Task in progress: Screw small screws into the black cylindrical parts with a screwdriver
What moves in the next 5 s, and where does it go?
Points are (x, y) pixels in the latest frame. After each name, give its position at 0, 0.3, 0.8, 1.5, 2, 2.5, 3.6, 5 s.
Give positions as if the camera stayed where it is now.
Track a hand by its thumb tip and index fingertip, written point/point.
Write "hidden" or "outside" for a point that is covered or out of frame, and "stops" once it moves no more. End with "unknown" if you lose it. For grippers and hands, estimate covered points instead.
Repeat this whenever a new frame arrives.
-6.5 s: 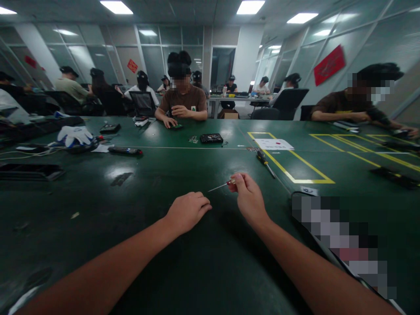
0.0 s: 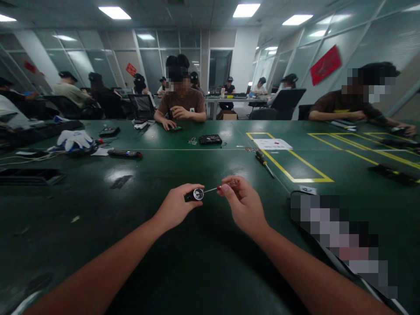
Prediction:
right hand: (223, 184)/(221, 182) (225, 182)/(223, 182) (224, 186)/(215, 192) (226, 178)/(221, 183) (228, 176)/(223, 181) (223, 181)/(215, 192) (225, 182)/(223, 185) (234, 175)/(230, 178)

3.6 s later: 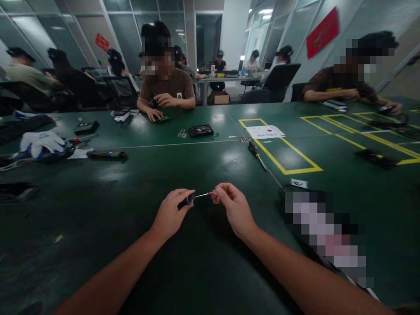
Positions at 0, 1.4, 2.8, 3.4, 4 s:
right hand: (216, 187)/(214, 189) (225, 179)/(221, 181) (214, 185)/(211, 187) (218, 183)/(215, 186) (213, 187)/(210, 187)

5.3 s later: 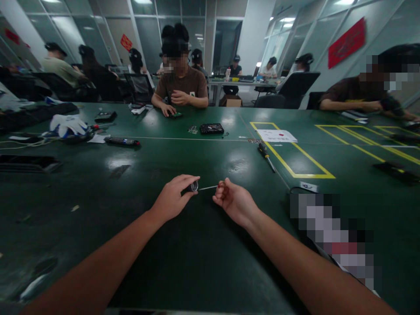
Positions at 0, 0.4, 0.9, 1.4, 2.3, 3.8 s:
small red-handled screwdriver: (217, 186) (221, 181) (216, 186) (216, 186) (217, 186) (225, 173)
black cylindrical part: (191, 187) (192, 189) (192, 192) (192, 191) (192, 191) (210, 200)
left hand: (194, 191)/(200, 179) (194, 191)/(201, 179) (193, 193)/(203, 182) (193, 193)/(201, 181) (193, 193)/(202, 182) (214, 203)/(213, 196)
right hand: (224, 176)/(222, 182) (230, 172)/(226, 177) (223, 179)/(219, 182) (220, 182)/(217, 182) (221, 183)/(218, 183) (225, 179)/(224, 173)

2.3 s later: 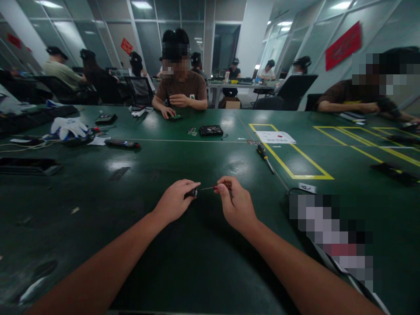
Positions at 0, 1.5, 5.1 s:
small red-handled screwdriver: (216, 187) (224, 175) (219, 179)
black cylindrical part: (192, 192) (210, 201) hidden
left hand: (192, 194)/(201, 183) (213, 205)/(212, 197) unknown
right hand: (220, 184)/(217, 184) (224, 180)/(223, 174) (220, 182)/(219, 179)

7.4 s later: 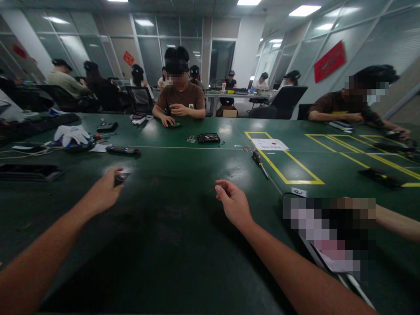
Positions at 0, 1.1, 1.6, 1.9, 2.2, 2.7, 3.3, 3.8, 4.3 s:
black cylindrical part: (119, 179) (192, 194) stops
left hand: (121, 182)/(121, 168) (194, 198)/(199, 187) (193, 197)/(198, 185) stops
right hand: (216, 186)/(215, 183) (220, 183)/(219, 182) (218, 184)/(218, 182) (218, 185)/(217, 183) (216, 188)/(215, 185) (217, 188)/(215, 185) (216, 189)/(214, 187) (217, 189)/(212, 192) (219, 186)/(213, 190)

